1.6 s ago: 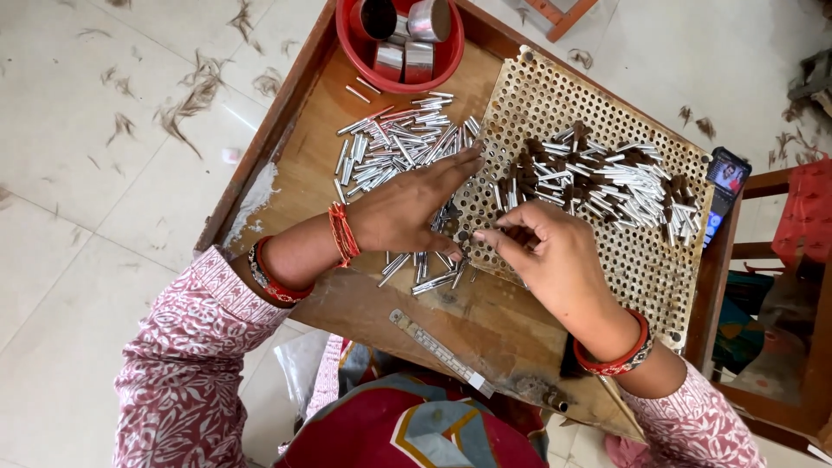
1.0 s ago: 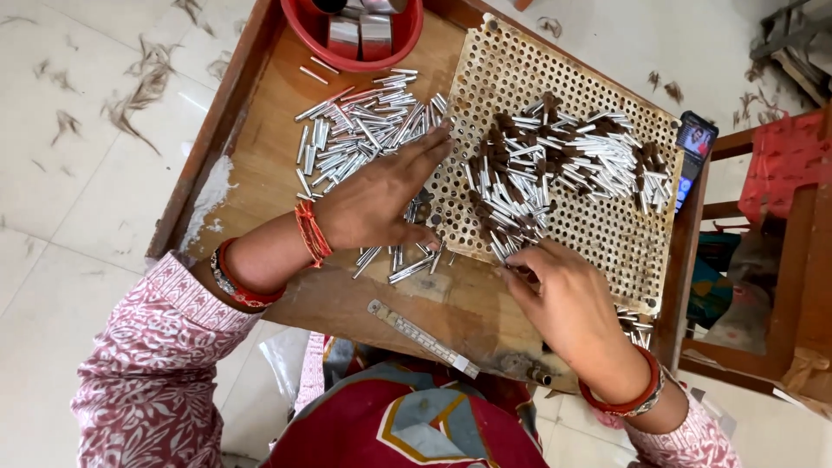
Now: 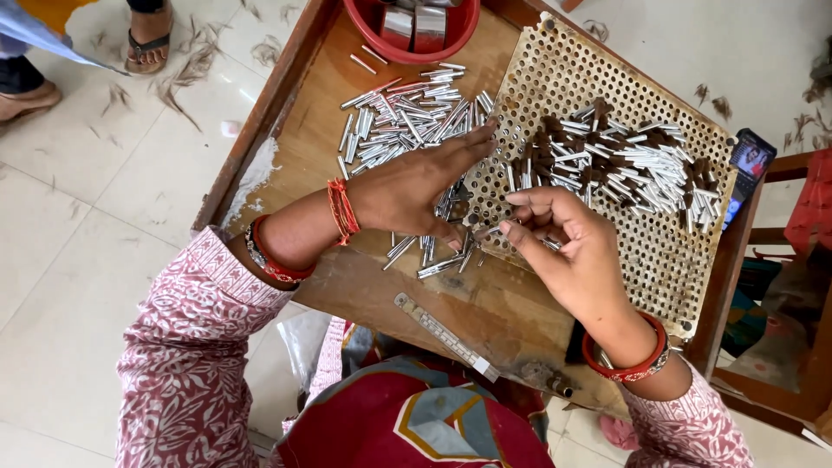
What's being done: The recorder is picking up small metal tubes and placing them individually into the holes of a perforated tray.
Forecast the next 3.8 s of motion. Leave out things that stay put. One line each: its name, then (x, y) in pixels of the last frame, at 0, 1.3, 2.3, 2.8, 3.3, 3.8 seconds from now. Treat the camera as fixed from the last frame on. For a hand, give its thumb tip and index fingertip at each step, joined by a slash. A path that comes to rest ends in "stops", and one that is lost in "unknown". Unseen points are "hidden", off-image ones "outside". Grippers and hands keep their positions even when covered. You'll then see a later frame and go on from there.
right hand: (508, 228)/(513, 200) (512, 228)/(526, 186) (473, 233)/(505, 236) (494, 234)/(496, 220) (498, 227)/(505, 203) (497, 238)/(504, 208)

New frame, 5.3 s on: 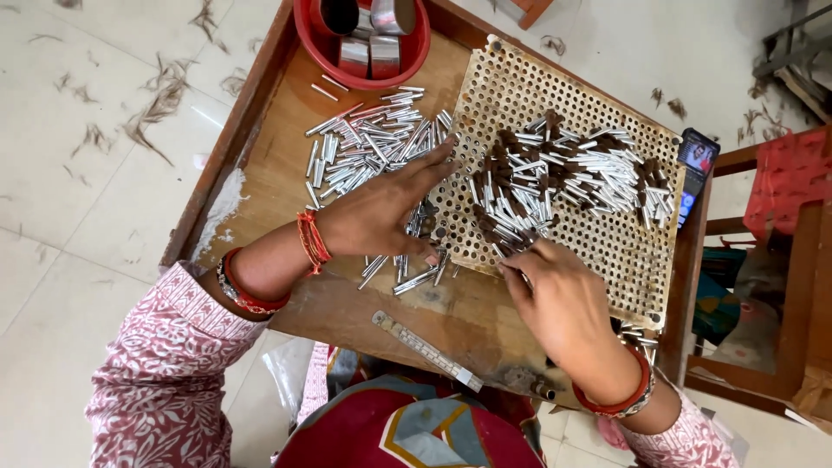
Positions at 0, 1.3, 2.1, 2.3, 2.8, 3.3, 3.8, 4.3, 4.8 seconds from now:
right hand: (514, 271)/(514, 264) (464, 240)/(493, 238) (507, 260)/(502, 246) (493, 244)/(493, 226) (471, 250)/(489, 248) (491, 288)/(473, 269) (502, 249)/(510, 230) (480, 255)/(499, 252) (543, 281)/(543, 262)

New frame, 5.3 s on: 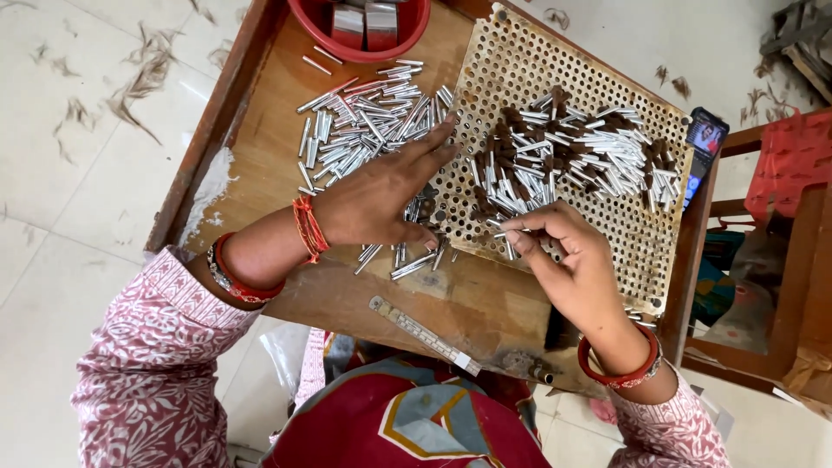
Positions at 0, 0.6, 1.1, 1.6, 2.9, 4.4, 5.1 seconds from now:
small metal tube with brown bristles: hidden hidden (522, 258) (494, 226) hidden hidden hidden
right hand: (514, 240)/(508, 227) (487, 244)/(507, 239) (518, 262)/(528, 254) (511, 223)/(516, 205) (506, 235)/(503, 220) (467, 212)/(512, 236) (517, 205)/(538, 214)

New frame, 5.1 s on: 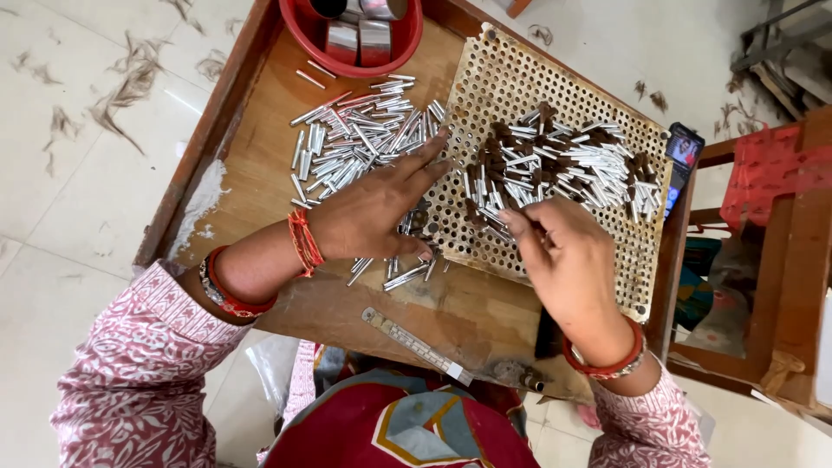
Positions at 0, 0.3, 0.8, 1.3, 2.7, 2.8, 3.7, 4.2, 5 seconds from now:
small metal tube with brown bristles: hidden hidden hidden hidden hidden hidden (457, 178) (463, 215) hidden
left hand: (424, 259)/(450, 159) (429, 259)/(453, 157) (429, 257)/(451, 155) (431, 257)/(448, 156) (427, 256)/(448, 159) (427, 256)/(447, 159) (425, 262)/(448, 156) (427, 257)/(443, 144) (427, 257)/(442, 144)
right hand: (507, 216)/(527, 225) (506, 247)/(512, 237) (500, 224)/(498, 213) (486, 218)/(496, 211) (490, 214)/(489, 201) (485, 214)/(486, 197) (462, 192)/(462, 175) (483, 210)/(488, 193) (448, 225)/(482, 229)

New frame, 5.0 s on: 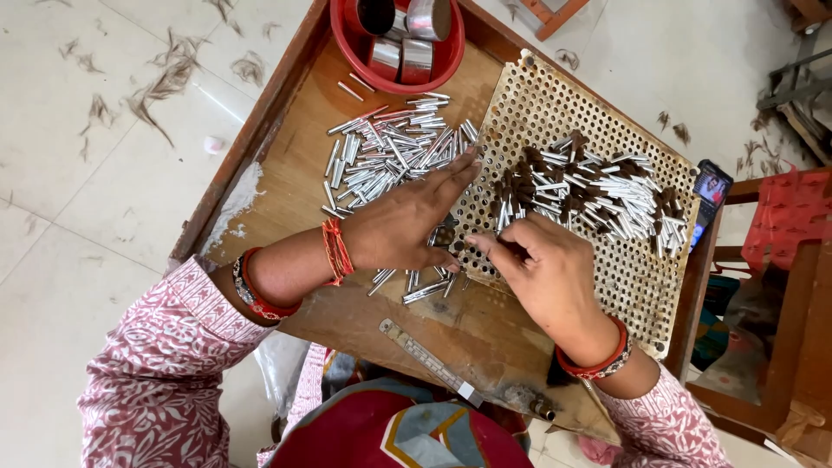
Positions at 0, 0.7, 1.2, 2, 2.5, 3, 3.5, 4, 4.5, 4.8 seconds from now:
small metal tube with brown bristles: hidden (494, 216) (475, 229) hidden hidden hidden hidden hidden hidden hidden
small metal tube with brown bristles: hidden hidden hidden (514, 244) (499, 233) hidden hidden hidden hidden hidden
small metal tube with brown bristles: hidden hidden hidden hidden hidden hidden (514, 224) (498, 220) (489, 225) hidden
right hand: (476, 242)/(509, 249) (508, 232)/(508, 219) (489, 229)/(491, 206) (501, 242)/(512, 235) (513, 229)/(514, 213) (492, 231)/(523, 239) (506, 224)/(516, 216) (515, 221)/(513, 212) (501, 222)/(504, 211) (478, 232)/(516, 241)

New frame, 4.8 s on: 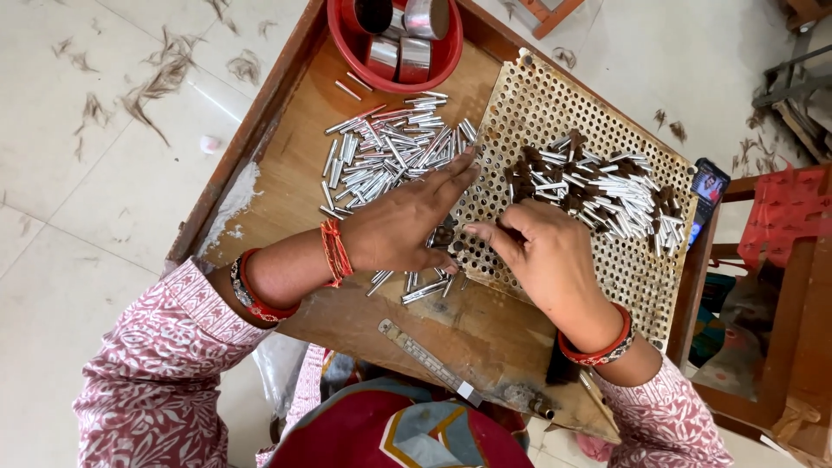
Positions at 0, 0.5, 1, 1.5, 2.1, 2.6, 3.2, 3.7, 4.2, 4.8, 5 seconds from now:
small metal tube with brown bristles: hidden hidden hidden hidden hidden hidden hidden hidden hidden (512, 196) (493, 209)
right hand: (477, 231)/(515, 240) (504, 256)/(502, 238) (527, 217)/(540, 193) (510, 219)/(519, 211) (503, 237)/(505, 198) (511, 214)/(522, 192) (485, 218)/(504, 214) (462, 213)/(482, 209) (508, 213)/(518, 203) (511, 206)/(519, 193) (510, 210)/(509, 200)

